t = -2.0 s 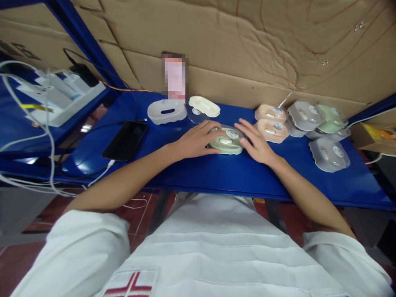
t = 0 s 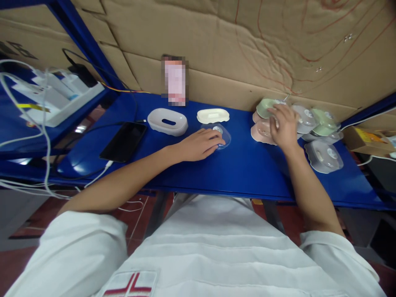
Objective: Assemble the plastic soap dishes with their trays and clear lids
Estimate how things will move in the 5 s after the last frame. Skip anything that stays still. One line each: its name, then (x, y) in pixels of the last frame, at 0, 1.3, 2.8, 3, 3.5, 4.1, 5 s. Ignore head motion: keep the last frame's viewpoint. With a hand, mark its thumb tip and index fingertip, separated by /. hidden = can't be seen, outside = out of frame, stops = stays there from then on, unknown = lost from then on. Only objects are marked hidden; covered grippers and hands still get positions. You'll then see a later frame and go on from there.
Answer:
translucent gray soap dish: (168, 121) (166, 122) (200, 133) (203, 130) (209, 131) (216, 138) (209, 132)
cream soap tray: (213, 116) (206, 120) (207, 140) (206, 140) (209, 137) (217, 141) (209, 135)
clear lid with sticker: (218, 136) (234, 130) (238, 128) (238, 128) (238, 128) (238, 128) (235, 126)
left hand: (216, 146)/(223, 145) (189, 128)/(190, 117) (198, 143)/(197, 137) (213, 137)/(204, 134) (204, 145)/(215, 134) (208, 149)/(214, 144) (207, 145)/(210, 121)
right hand: (270, 118)/(264, 110) (237, 142)/(231, 130) (232, 145)/(224, 135) (232, 147)/(222, 134) (230, 149)/(223, 132) (227, 153)/(221, 144) (241, 134)/(236, 123)

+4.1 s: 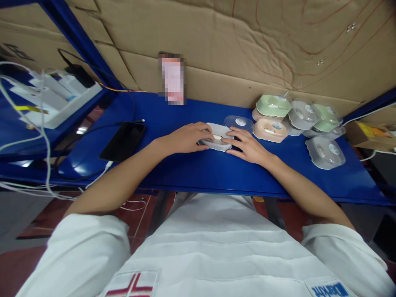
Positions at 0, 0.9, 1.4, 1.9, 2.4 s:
translucent gray soap dish: (215, 136) (209, 130) (218, 139) stops
cream soap tray: (216, 139) (209, 133) hidden hidden hidden
clear lid with sticker: (238, 125) (235, 124) (219, 137) stops
left hand: (208, 148)/(214, 142) (206, 143)/(210, 118) (215, 154)/(220, 121) (214, 158)/(221, 127) (215, 157)/(222, 127)
right hand: (227, 151)/(221, 142) (241, 132)/(236, 120) (226, 152)/(215, 139) stops

